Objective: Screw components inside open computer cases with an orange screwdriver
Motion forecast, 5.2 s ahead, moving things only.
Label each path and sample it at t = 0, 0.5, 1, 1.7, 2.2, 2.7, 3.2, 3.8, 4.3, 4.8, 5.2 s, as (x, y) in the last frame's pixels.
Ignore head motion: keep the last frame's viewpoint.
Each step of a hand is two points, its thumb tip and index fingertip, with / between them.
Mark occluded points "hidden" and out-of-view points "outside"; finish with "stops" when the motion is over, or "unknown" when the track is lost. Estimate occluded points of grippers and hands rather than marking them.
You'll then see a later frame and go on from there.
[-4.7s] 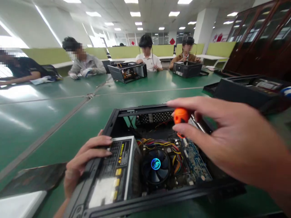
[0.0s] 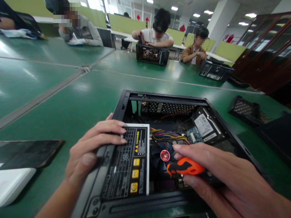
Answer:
orange and black screwdriver: (183, 168) (170, 175) (168, 127) (167, 132) outside (262, 193) (141, 133) (77, 130) (168, 149) (169, 145) (174, 150)
open black computer case with blue circuit board: (163, 154) (163, 154) (163, 154) (163, 154) (192, 160) (195, 149) (36, 106) hidden hidden hidden hidden
black plastic case panel: hidden hidden hidden hidden hidden hidden (141, 91) outside hidden hidden hidden
left hand: (108, 151)/(124, 145) (94, 156)/(123, 145) (93, 157)/(122, 146) (99, 161)/(122, 150) (197, 172)/(190, 157) (170, 141)/(169, 135) (96, 101)/(95, 97) (21, 66)/(30, 74) (148, 139)/(147, 130) (156, 161)/(155, 151) (156, 161)/(156, 154)
right hand: (190, 175)/(174, 154) (180, 183)/(157, 164) (176, 132)/(160, 115) (159, 141)/(166, 133) outside (240, 155)/(221, 135) (119, 106)/(131, 97) (36, 106)/(46, 108) (163, 137)/(160, 139) (163, 151)/(161, 144) (170, 153)/(169, 143)

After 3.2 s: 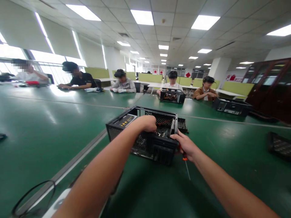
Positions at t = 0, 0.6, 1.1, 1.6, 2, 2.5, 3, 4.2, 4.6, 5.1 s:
orange and black screwdriver: (185, 158) (138, 152) (212, 177) (215, 168) (221, 173) (215, 177) (214, 177) (211, 179) (215, 179) (212, 178)
open black computer case with blue circuit board: (145, 134) (83, 120) (160, 146) stops
black plastic case panel: (182, 125) (137, 111) (130, 130) stops
left hand: (155, 131)/(153, 129) (140, 117)/(136, 119) (193, 164)/(189, 156) (203, 187)/(199, 177) (204, 186)/(201, 181) (201, 187)/(197, 190) (203, 186)/(200, 190) (205, 188)/(201, 192) (205, 184)/(202, 190) (204, 184)/(201, 190)
right hand: (171, 135)/(172, 129) (126, 134)/(126, 135) (206, 163)/(201, 166) (212, 174)/(208, 167) (218, 176)/(216, 166) (216, 181)/(216, 169) (217, 181)/(213, 168) (214, 185)/(212, 171) (214, 185)/(219, 174) (214, 186)/(213, 173)

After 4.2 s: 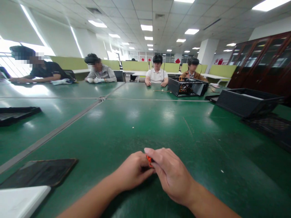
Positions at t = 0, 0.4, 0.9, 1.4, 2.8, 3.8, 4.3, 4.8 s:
orange and black screwdriver: (150, 160) (153, 160) (151, 159) (150, 161) (154, 159) (152, 158) (157, 157) (155, 158)
right hand: (157, 165)/(147, 152) (157, 166)/(151, 153) (156, 167)/(148, 154) (155, 168)/(145, 155) (156, 167)/(149, 155) (156, 164)/(148, 152) (158, 163)/(154, 152) (158, 164)/(152, 154)

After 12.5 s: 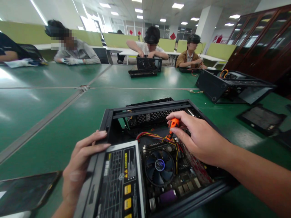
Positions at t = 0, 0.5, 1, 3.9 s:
orange and black screwdriver: (173, 127) (175, 130) (182, 152) (156, 187)
right hand: (173, 130)/(166, 121) (176, 133)/(166, 121) (184, 153)/(175, 154) (153, 214)/(140, 180)

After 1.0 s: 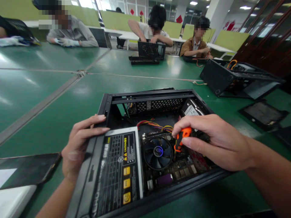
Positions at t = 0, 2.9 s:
orange and black screwdriver: (182, 139) (154, 170)
right hand: (184, 139)/(175, 140) (150, 194)/(138, 163)

